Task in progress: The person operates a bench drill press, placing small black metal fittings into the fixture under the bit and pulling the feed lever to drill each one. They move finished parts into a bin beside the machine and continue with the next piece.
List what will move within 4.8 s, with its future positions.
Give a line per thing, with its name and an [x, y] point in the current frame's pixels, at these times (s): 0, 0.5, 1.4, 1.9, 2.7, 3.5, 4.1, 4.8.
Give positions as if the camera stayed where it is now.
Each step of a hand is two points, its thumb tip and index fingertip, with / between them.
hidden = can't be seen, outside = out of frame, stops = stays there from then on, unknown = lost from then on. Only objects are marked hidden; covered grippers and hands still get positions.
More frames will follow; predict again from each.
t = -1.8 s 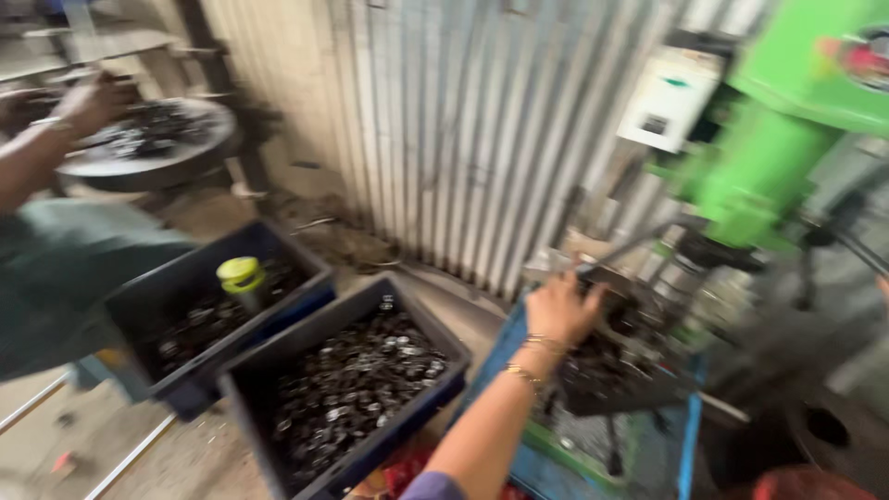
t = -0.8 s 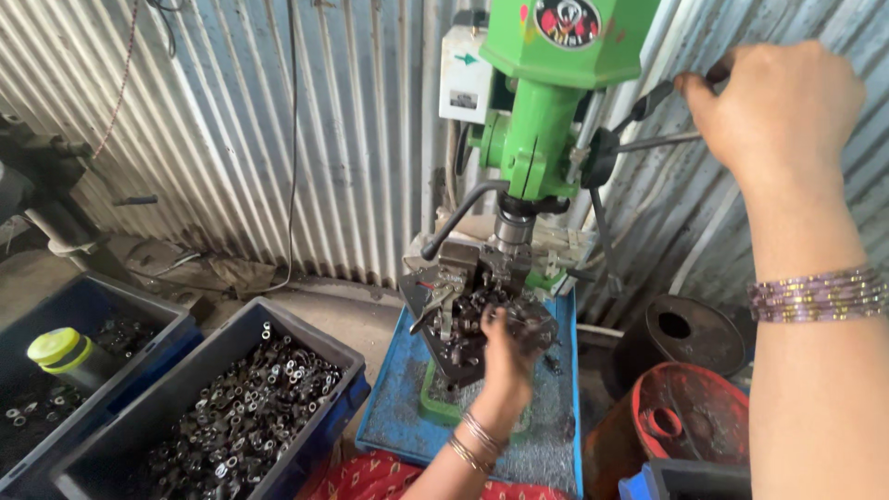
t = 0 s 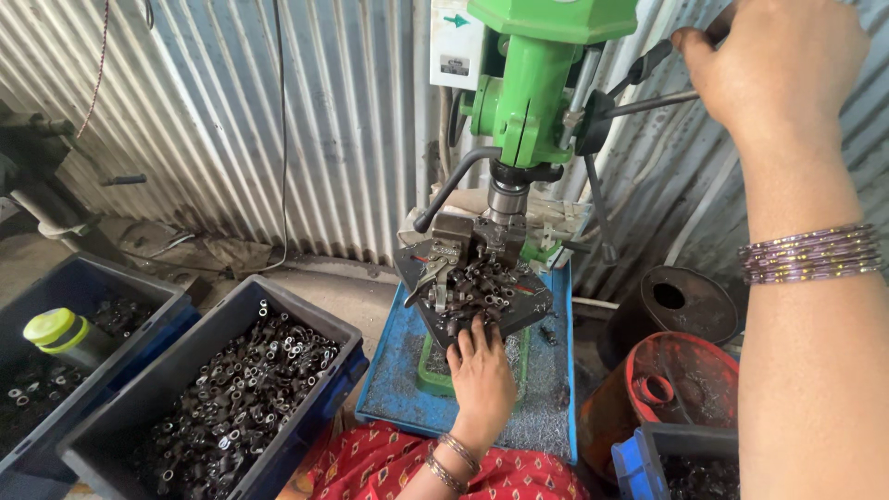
drill press feed lever: [610, 115] [611, 99] [583, 108] [579, 110] [580, 108] [592, 123] [591, 131] [590, 142]
metal toggle clamp: [436, 274] [436, 274] [436, 274] [436, 274] [447, 255] [457, 259] [455, 269] [454, 277]
small black metal fitting: [475, 318] [479, 293] [480, 261] [481, 250] hidden hidden hidden hidden
left hand: [496, 364]/[488, 323] [489, 326]/[505, 300] [466, 259]/[479, 254] [465, 243]/[473, 247] [445, 214]/[423, 187] [453, 215]/[428, 230] [444, 220]/[426, 223] [443, 228]/[428, 229]
right hand: [695, 44]/[737, 45] [687, 17]/[724, 22] [658, 23]/[689, 25] [653, 26]/[682, 26] [642, 38]/[685, 36] [592, 215]/[605, 256] [581, 221]/[608, 246] [580, 228]/[597, 246]

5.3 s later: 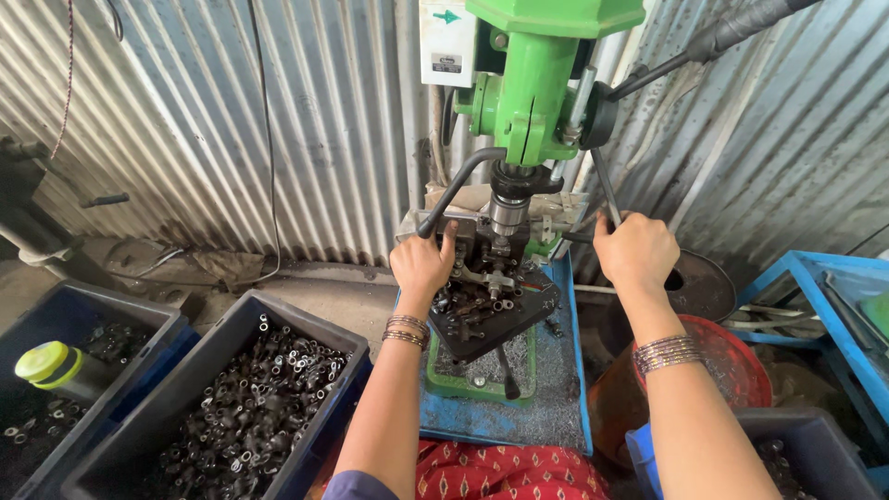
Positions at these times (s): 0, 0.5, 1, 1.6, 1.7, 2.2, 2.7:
left hand: [454, 223]/[437, 228] [453, 227]/[434, 235] [456, 225]/[436, 237] [456, 221]/[435, 233] [454, 222]/[434, 235] [451, 224]/[432, 236] [453, 223]/[430, 246]

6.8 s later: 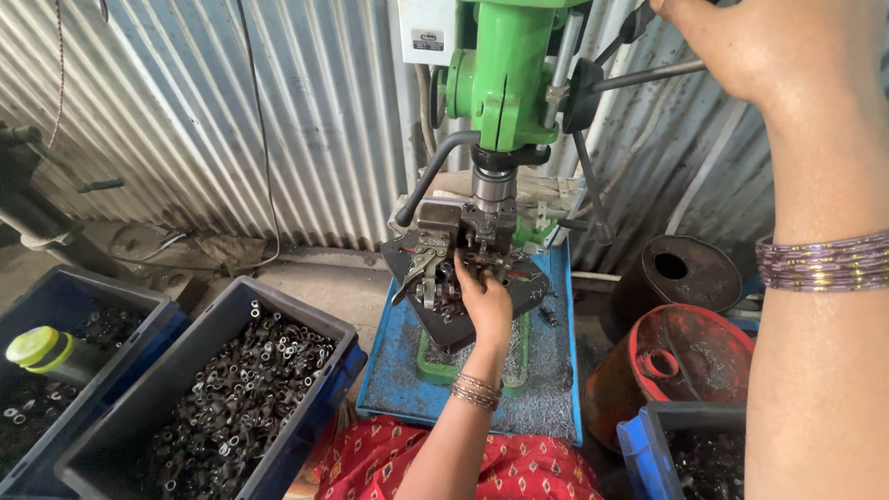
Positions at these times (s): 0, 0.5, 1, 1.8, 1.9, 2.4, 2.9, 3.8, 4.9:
metal toggle clamp: [424, 264] [424, 264] [460, 261] [466, 263] stops
left hand: [489, 273]/[457, 250] [506, 280]/[457, 245] [433, 206]/[417, 175] [449, 205]/[429, 236] stops

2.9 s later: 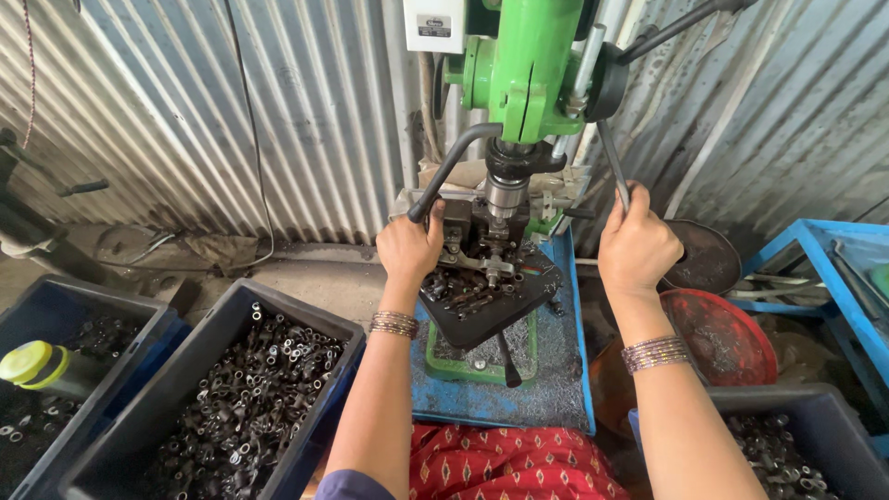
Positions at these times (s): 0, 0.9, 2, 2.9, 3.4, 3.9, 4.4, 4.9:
drill press feed lever: [610, 94] [609, 91] [609, 95] [607, 94] [608, 93] [625, 71] stops
metal toggle clamp: [464, 260] [464, 259] [465, 262] [463, 261] [453, 257] [438, 253] stops
small black metal fitting: hidden hidden hidden hidden hidden [489, 224] [495, 255] hidden
left hand: [444, 203]/[422, 232] [442, 201]/[420, 233] [442, 203]/[422, 231] [440, 202]/[415, 238] [424, 228]/[405, 216] [488, 248]/[488, 235] [482, 263]/[475, 250] [469, 242]/[480, 230]
right hand: [618, 193]/[628, 187] [616, 190]/[625, 182] [614, 189]/[625, 179] [605, 189]/[619, 163] [628, 193]/[650, 189] outside outside outside

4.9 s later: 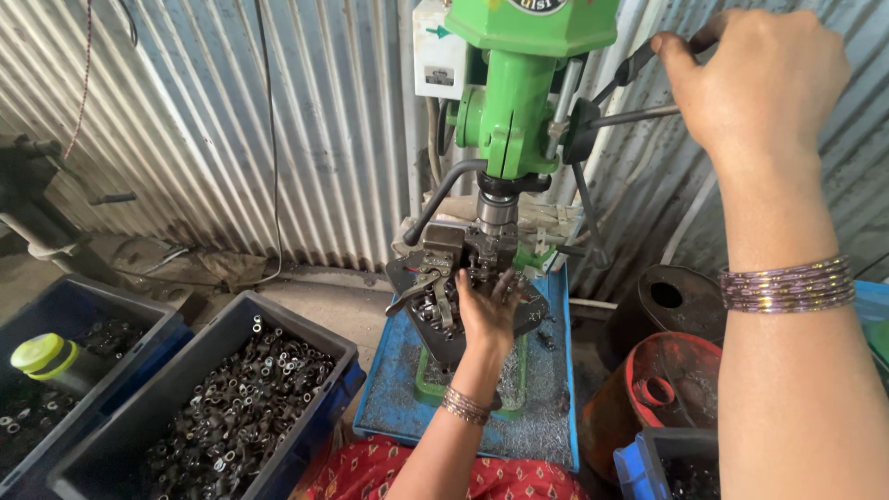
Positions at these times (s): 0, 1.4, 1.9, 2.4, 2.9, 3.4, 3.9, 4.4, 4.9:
metal toggle clamp: [429, 281] [429, 281] [429, 281] [429, 281] [429, 281] [441, 274] [470, 283] stops
small black metal fitting: hidden [494, 296] [521, 291] [478, 273] [494, 265] hidden hidden hidden hidden
left hand: [461, 271]/[475, 261] [509, 330]/[521, 307] [524, 297]/[524, 286] [479, 270]/[479, 269] [506, 287]/[486, 274] [470, 284]/[459, 264] [455, 246]/[442, 218] [448, 232]/[437, 243] [452, 231]/[438, 245]
right hand: [670, 46]/[711, 44] [681, 44]/[712, 46] [672, 34]/[709, 36] [689, 42]/[715, 42] [689, 31]/[721, 33] [696, 41]/[717, 40] [708, 71]/[726, 73] [607, 239]/[631, 237] [604, 232]/[629, 235]

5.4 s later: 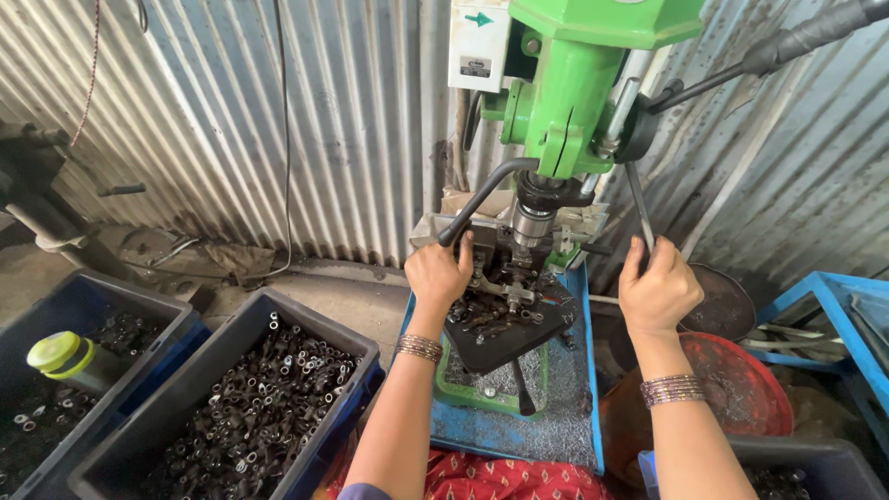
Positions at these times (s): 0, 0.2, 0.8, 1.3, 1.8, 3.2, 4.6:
drill press feed lever: [642, 139] [641, 139] [642, 137] [640, 138] [639, 140] [642, 140] [667, 143]
metal toggle clamp: [488, 286] [488, 285] [489, 284] [490, 286] [489, 285] [491, 286] [510, 277]
left hand: [469, 233]/[453, 252] [469, 233]/[453, 253] [470, 233]/[452, 256] [472, 235]/[452, 254] [471, 235]/[455, 248] [472, 234]/[454, 253] [488, 247]/[464, 242]
right hand: [636, 237]/[657, 240] [633, 238]/[656, 242] [643, 239]/[655, 244] [631, 237]/[652, 250] [628, 236]/[652, 248] [631, 231]/[651, 242] [697, 236]/[719, 251]

